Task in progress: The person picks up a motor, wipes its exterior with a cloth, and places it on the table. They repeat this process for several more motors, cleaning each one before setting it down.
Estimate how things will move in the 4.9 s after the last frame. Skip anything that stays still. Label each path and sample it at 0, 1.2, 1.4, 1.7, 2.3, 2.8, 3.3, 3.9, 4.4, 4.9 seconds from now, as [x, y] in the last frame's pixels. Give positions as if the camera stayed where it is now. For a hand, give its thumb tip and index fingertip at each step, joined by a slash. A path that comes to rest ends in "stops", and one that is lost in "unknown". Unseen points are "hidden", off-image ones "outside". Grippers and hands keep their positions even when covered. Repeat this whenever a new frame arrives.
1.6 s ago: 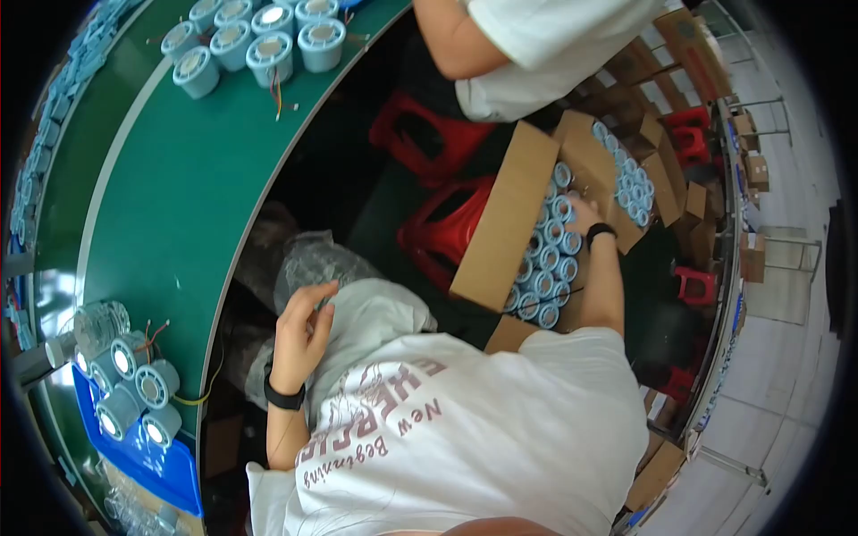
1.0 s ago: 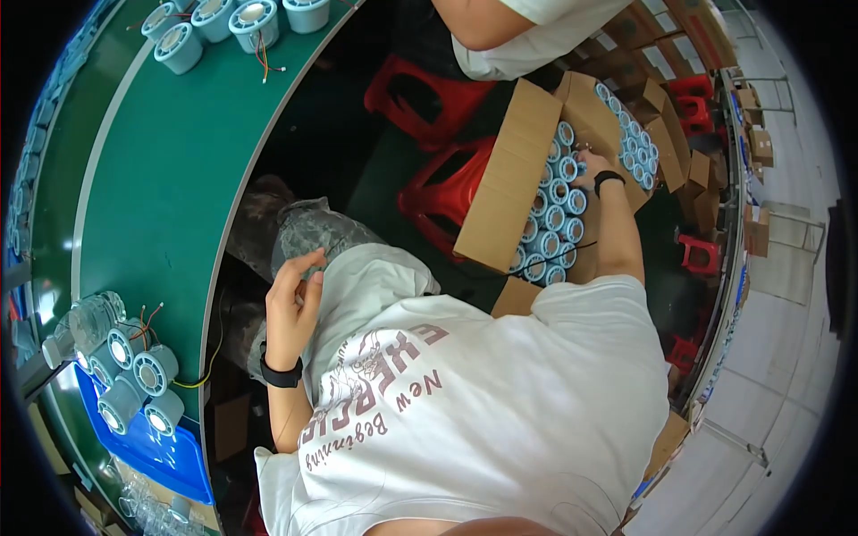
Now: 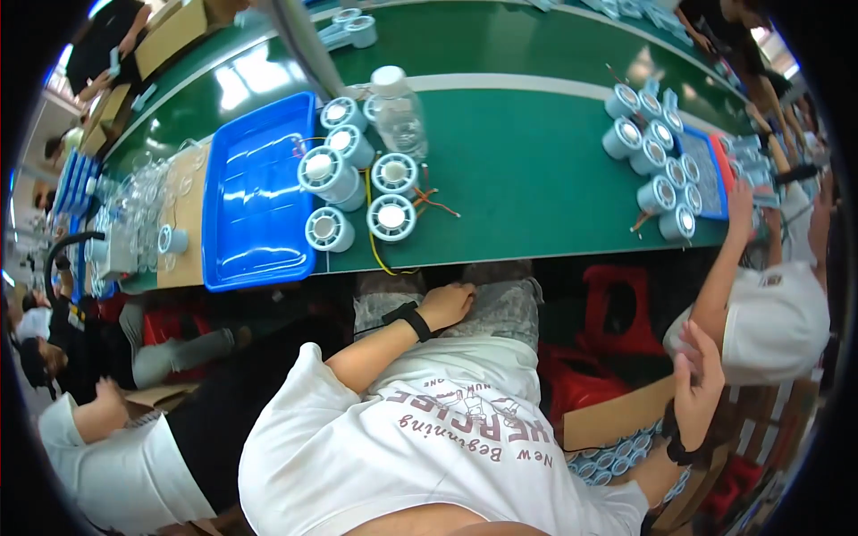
light blue motor: [622, 138] [622, 138] [622, 138] [622, 138] [622, 138] [622, 138] [590, 121] [570, 264] [674, 445] [658, 430]
left hand: [473, 297]/[473, 291] [484, 261]/[480, 255] [470, 294]/[470, 289] [357, 308]/[360, 288] [393, 296]/[405, 285] [458, 301]/[473, 293] [454, 297]/[468, 293] [458, 289]/[465, 288] [518, 308]/[523, 309] [521, 305]/[526, 305]
right hand: [684, 355]/[693, 323] [488, 81]/[479, 50] [476, 85]/[465, 49] [437, 120]/[418, 84] [593, 136]/[607, 113] [626, 167]/[637, 134] [583, 145]/[589, 103] [515, 285]/[565, 215] [664, 445]/[690, 439] [647, 443]/[667, 422]

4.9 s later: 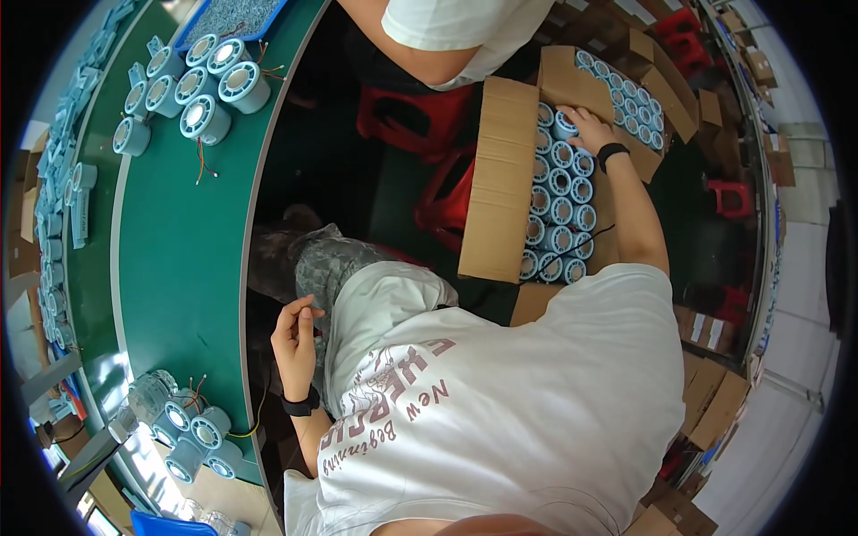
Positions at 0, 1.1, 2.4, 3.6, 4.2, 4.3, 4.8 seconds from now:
left hand: [305, 309]/[310, 297] [283, 336]/[285, 320] [316, 426]/[313, 420] [333, 445]/[323, 455] [322, 428]/[327, 419] [318, 450]/[323, 436] [148, 503]/[155, 502]
right hand: [575, 142]/[562, 110] [203, 262]/[156, 251] [213, 350]/[198, 335] [203, 321]/[186, 302] [136, 296]/[111, 269] [180, 293]/[146, 283] [231, 284]/[195, 276]

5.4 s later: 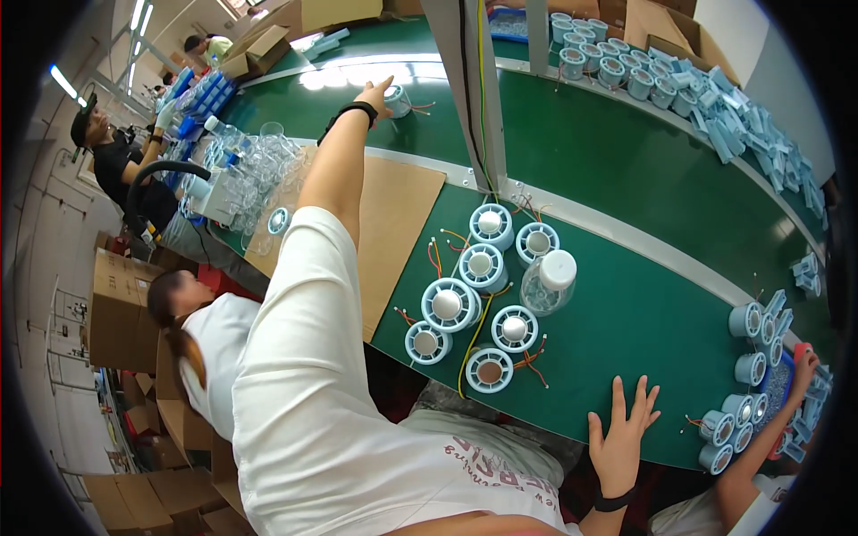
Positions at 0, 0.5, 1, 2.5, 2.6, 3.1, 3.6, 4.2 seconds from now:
light blue motor: [397, 102] [387, 126] [499, 454] [556, 517] [553, 515] outside hidden hidden
left hand: [389, 112]/[392, 77] [395, 131]/[368, 107] [495, 474]/[498, 420] outside/[580, 520] outside/[581, 502] [570, 468]/[595, 465] [584, 431]/[599, 428] [549, 440]/[573, 415]
right hand: [597, 419]/[620, 382] [599, 410]/[623, 376] [528, 479]/[550, 469] [540, 529]/[573, 462] outside/[572, 487] outside outside [660, 171]/[682, 153]

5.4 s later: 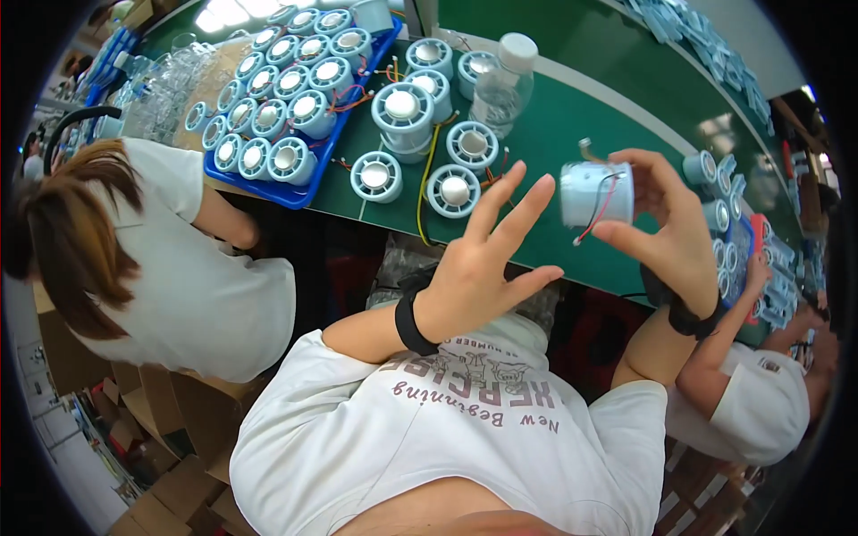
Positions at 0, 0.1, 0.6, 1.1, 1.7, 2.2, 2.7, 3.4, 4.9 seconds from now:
light blue motor: [597, 194] [576, 237] [577, 278] [587, 282] [591, 289] [593, 273] [590, 262] [599, 242] [572, 223]
clear plastic cup: [587, 194] [565, 236] [562, 279] [573, 288] [579, 296] [581, 279] [567, 272] [591, 245] [567, 255]
white cloth: hidden hidden hidden hidden hidden [487, 301] [559, 294] [626, 286] [593, 250]
left hand: [545, 261]/[544, 178] [551, 279]/[566, 209] [546, 317]/[545, 231] [539, 369]/[549, 237] [531, 273]/[517, 198] [522, 308]/[513, 195] [593, 294]/[590, 216] [585, 208]/[607, 222] [579, 216]/[586, 219]
right hand: [604, 223]/[616, 157] [581, 255]/[594, 194] [619, 280]/[585, 227] [635, 315]/[577, 219] [642, 302]/[573, 227] [645, 287]/[589, 212] [601, 322]/[624, 266] [607, 287]/[621, 278] [581, 242]/[590, 220]

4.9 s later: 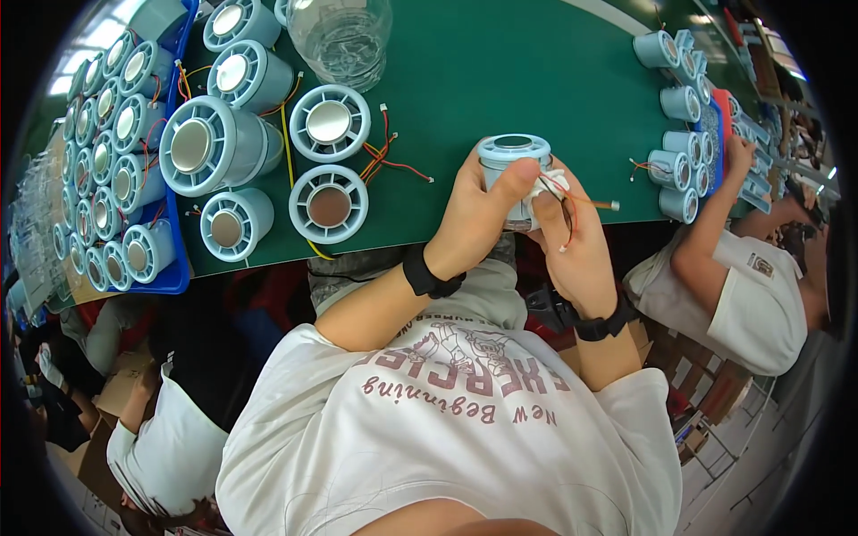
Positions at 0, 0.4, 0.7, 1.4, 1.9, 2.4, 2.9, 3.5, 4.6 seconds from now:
light blue motor: [513, 174] [521, 181] [547, 251] [577, 255] [577, 298] [472, 145] [474, 131] [490, 289] [511, 324]
clear plastic cup: [516, 208] [522, 208] [507, 226] [460, 279] [342, 290] [114, 278] [95, 235] hidden hidden
white cloth: [548, 189] [612, 198] [589, 251] hidden hidden [494, 132] [548, 151] [559, 284] [627, 162]
left hand: [521, 156]/[528, 147] [529, 163]/[539, 149] [563, 267]/[545, 199] [480, 314]/[425, 241] [394, 306]/[283, 241] [153, 252]/[81, 278] [111, 198]/[54, 244] [481, 325]/[488, 230] [478, 349]/[504, 245]
right hand: [530, 186]/[534, 145] [612, 200]/[615, 154] [529, 277]/[553, 197] [596, 301]/[558, 150] [563, 275]/[622, 239] [486, 158]/[478, 89] [492, 168]/[515, 96] [506, 279]/[569, 261] [618, 185]/[635, 162]

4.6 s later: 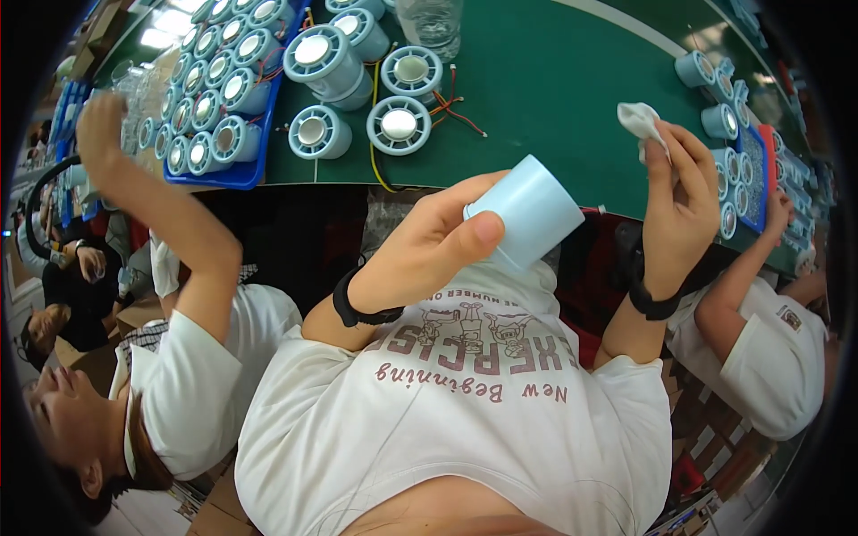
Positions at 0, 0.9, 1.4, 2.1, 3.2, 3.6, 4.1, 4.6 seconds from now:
light blue motor: [524, 212] [390, 162] [176, 77] [195, 74] stops
light blue motor: [319, 131] [319, 131] [319, 131] [315, 132] [475, 215] [463, 195] [469, 177] [508, 143]
white cloth: [642, 126] [604, 116] [558, 145] [557, 139] [512, 217] [530, 176] [445, 181] [586, 123]
left hand: [490, 215]/[532, 177] [447, 220]/[382, 101] [202, 64]/[170, 72] [346, 145]/[294, 114] [415, 213]/[466, 178] [468, 246]/[404, 169] [460, 235]/[417, 183] [519, 180]/[520, 117]
right hand: [638, 150]/[648, 123] [617, 132]/[614, 112] [576, 135]/[549, 129] [561, 129]/[551, 116] [549, 191]/[541, 171] [551, 179]/[560, 158] [506, 184]/[503, 160] [624, 125]/[614, 104]

